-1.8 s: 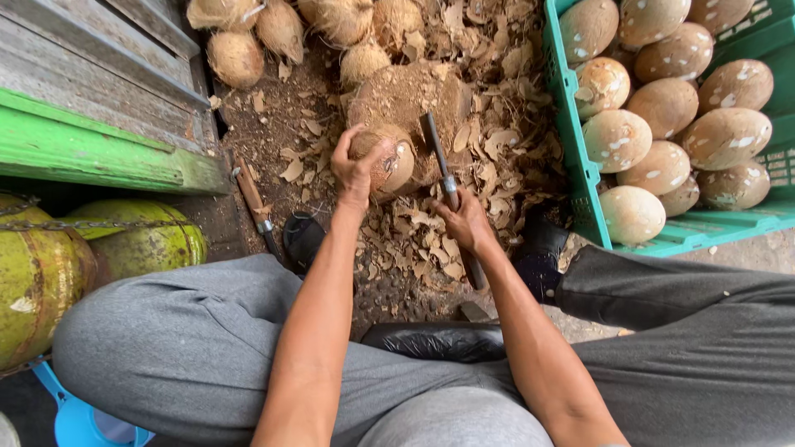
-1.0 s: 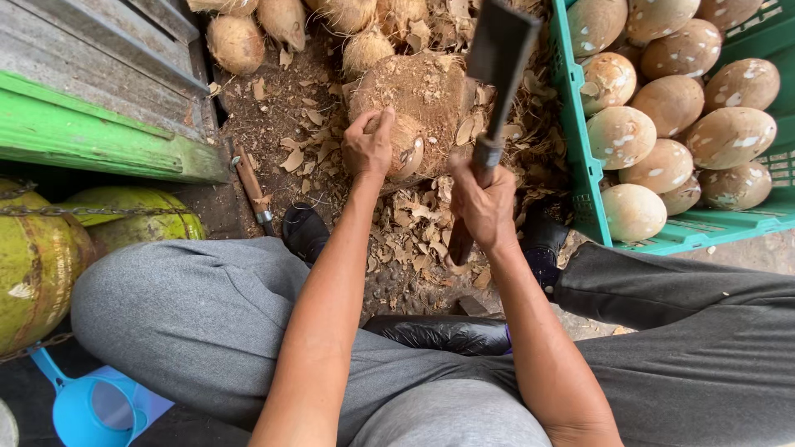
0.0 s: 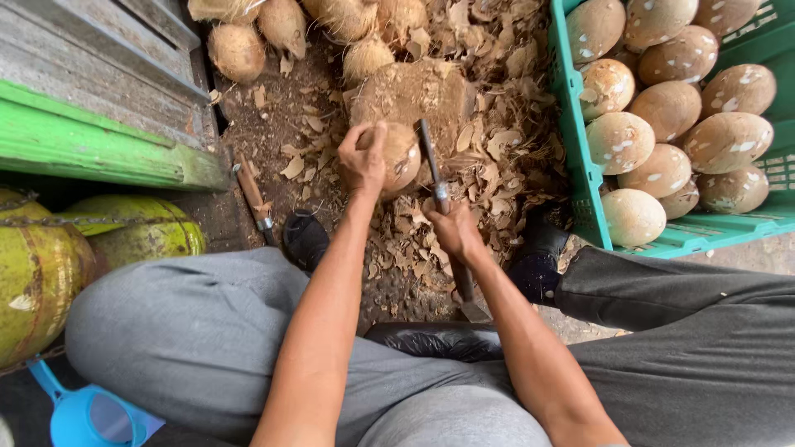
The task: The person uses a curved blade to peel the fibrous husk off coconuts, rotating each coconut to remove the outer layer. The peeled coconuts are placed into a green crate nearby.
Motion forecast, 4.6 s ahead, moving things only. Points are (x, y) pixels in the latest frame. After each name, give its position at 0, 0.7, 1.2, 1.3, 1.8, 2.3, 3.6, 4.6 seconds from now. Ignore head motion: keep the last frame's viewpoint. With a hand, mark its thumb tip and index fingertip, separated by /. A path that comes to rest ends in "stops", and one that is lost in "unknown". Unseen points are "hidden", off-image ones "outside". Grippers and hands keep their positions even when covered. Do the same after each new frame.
cleaver with dark wooden handle: (442, 196) (456, 171) (487, 157) (451, 179) (436, 197) (445, 195) (445, 182) (446, 202)
left hand: (381, 123)/(377, 130) (369, 129)/(374, 140) (373, 132)/(379, 147) (374, 128)/(380, 143) (381, 124)/(376, 131) (389, 134)/(375, 143) (378, 125)/(381, 145) (391, 141)/(380, 134)
right hand: (424, 206)/(430, 220) (436, 195)/(447, 214) (439, 189)/(446, 212) (424, 193)/(432, 215) (419, 202)/(427, 222) (427, 208)/(443, 224) (427, 196)/(436, 218) (430, 212)/(440, 227)

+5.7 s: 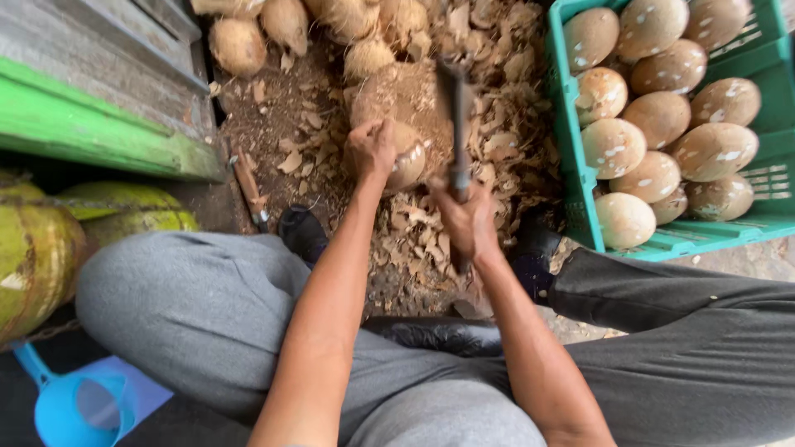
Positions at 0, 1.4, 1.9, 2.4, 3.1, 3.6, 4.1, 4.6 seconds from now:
partly shelled brown coconut: (393, 156) (392, 152) (383, 153) (395, 149) (399, 149) (401, 142) (397, 153) (399, 146)
cleaver with dark wooden handle: (460, 168) (449, 190) (452, 182) (467, 174) (471, 159) (458, 182) (462, 167) (463, 170)
left hand: (388, 119)/(390, 133) (393, 128)/(375, 124) (380, 123)/(368, 129) (394, 112)/(394, 124) (394, 114)/(391, 135) (395, 110)/(395, 129) stops

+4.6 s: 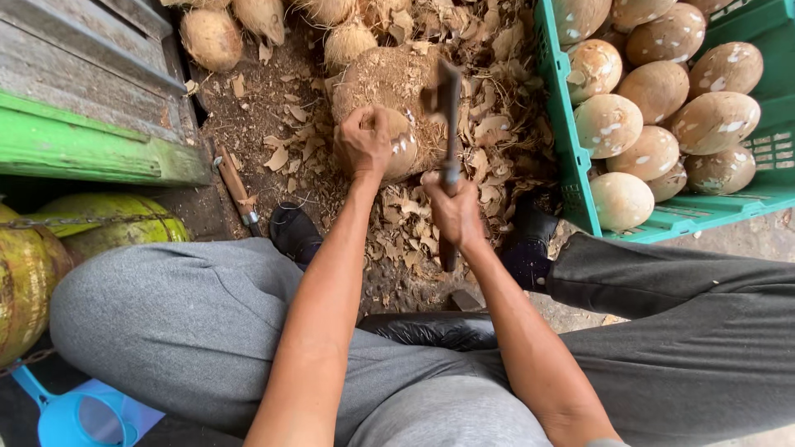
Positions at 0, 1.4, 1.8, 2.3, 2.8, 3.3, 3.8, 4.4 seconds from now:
partly shelled brown coconut: (384, 143) (381, 145) (378, 144) (376, 150) (382, 152) (384, 146) (372, 159) (375, 154)
cleaver with dark wooden handle: (450, 164) (448, 167) (430, 181) (436, 187) (435, 179) (447, 182) (433, 191) (439, 174)
left hand: (376, 111)/(376, 124) (375, 111)/(375, 116) (370, 108)/(372, 123) (362, 112)/(363, 119) (366, 118)/(368, 125) (367, 117)/(368, 120) (364, 120)/(361, 131) (368, 120)/(357, 133)
right hand: (425, 183)/(436, 201) (429, 179)/(436, 199) (418, 184)/(425, 203) (419, 192)/(429, 205) (420, 187)/(428, 203) (428, 201)/(443, 219) (418, 202)/(426, 218) (424, 189)/(434, 208)

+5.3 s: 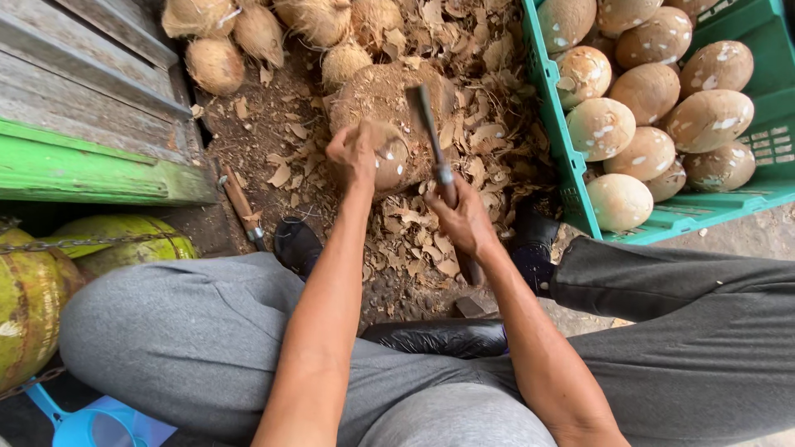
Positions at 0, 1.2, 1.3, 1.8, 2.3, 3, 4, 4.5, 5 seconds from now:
cleaver with dark wooden handle: (443, 176) (435, 184) (438, 184) (430, 178) (431, 192) (429, 188) (452, 156) (434, 175) (424, 186)
left hand: (369, 117)/(368, 131) (367, 118)/(366, 141) (361, 121)/(357, 145) (359, 124)/(356, 134) (364, 125)/(363, 139) (361, 127)/(360, 131) (358, 133)/(360, 152) (356, 122)/(360, 146) (353, 117)/(359, 137)
right hand: (433, 195)/(439, 196) (421, 193)/(435, 211) (422, 200)/(434, 215) (416, 190)/(427, 211) (415, 200)/(419, 217) (416, 202)/(423, 208) (419, 189)/(429, 214) (412, 188)/(424, 212) (405, 190)/(412, 206)

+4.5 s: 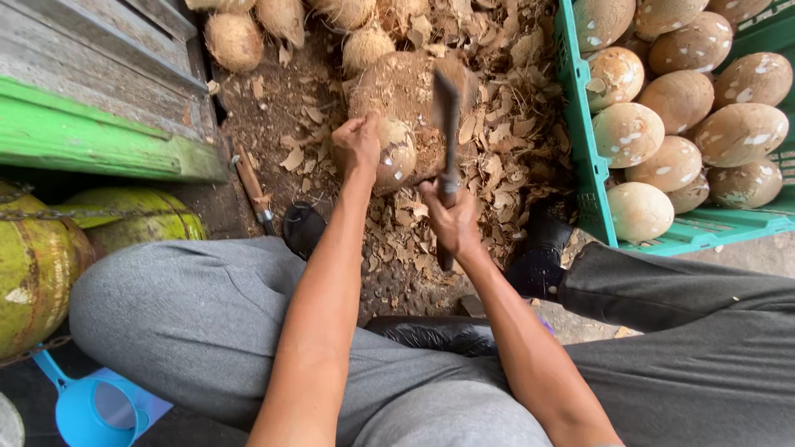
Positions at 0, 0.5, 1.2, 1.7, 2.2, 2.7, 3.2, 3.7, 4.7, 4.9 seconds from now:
partly shelled brown coconut: (384, 153) (385, 159) (380, 156) (390, 155) (388, 158) (389, 151) (391, 154) (387, 165) (377, 164) (376, 167)
cleaver with dark wooden handle: (448, 174) (437, 184) (440, 185) (468, 159) (468, 164) (448, 186) (446, 176) (445, 182) (442, 194) (440, 190)
left hand: (371, 116)/(374, 140) (370, 111)/(374, 132) (370, 120)/(348, 135) (375, 119)/(376, 135) (382, 121)/(382, 140) (381, 117)/(384, 132) (384, 114)/(384, 136) (377, 121)/(379, 139) (360, 127)/(353, 139) (366, 133)/(359, 154)
right hand: (425, 185)/(436, 210) (417, 187)/(424, 203) (428, 199)/(436, 211) (443, 185)/(453, 204) (436, 181)/(447, 208) (429, 190)/(441, 209) (427, 186)/(443, 209) (428, 195)/(436, 211) (430, 206)/(428, 213) (428, 206)/(428, 213)

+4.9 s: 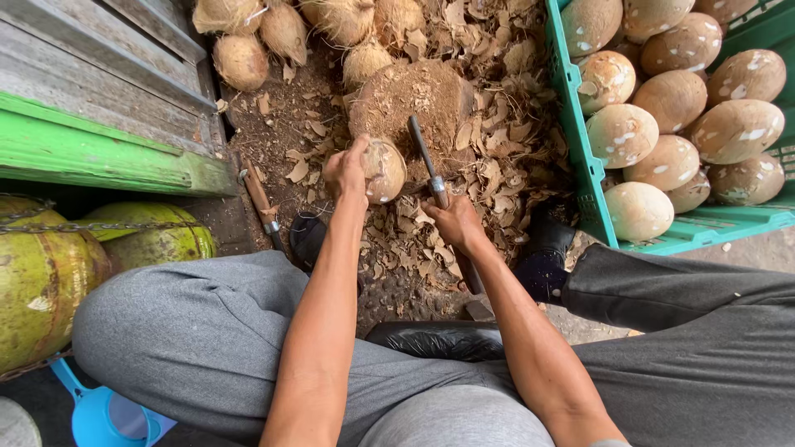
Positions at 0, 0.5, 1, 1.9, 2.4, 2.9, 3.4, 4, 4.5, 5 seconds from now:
partly shelled brown coconut: (375, 170) (382, 171) (381, 164) (380, 174) (381, 168) (381, 166) (378, 161) (380, 164) (382, 152) (385, 157)
cleaver with dark wooden handle: (439, 190) (451, 168) (429, 193) (432, 192) (434, 200) (433, 196) (430, 198) (452, 184) (443, 168) (432, 182)
left hand: (364, 137)/(359, 158) (371, 139)/(367, 144) (365, 137)/(362, 141) (360, 147)/(358, 151) (363, 141)/(362, 143) (362, 140)/(360, 144) (349, 133)/(352, 144) (360, 118)/(364, 131) (372, 116)/(377, 130) (369, 117)/(373, 133)
right hand: (426, 207)/(427, 214) (429, 193)/(438, 213) (420, 203)/(425, 219) (416, 210)/(430, 221) (423, 215)/(432, 224) (421, 213)/(427, 221) (413, 209)/(424, 221) (437, 194)/(448, 206) (426, 179)/(437, 203) (419, 192)/(431, 211)

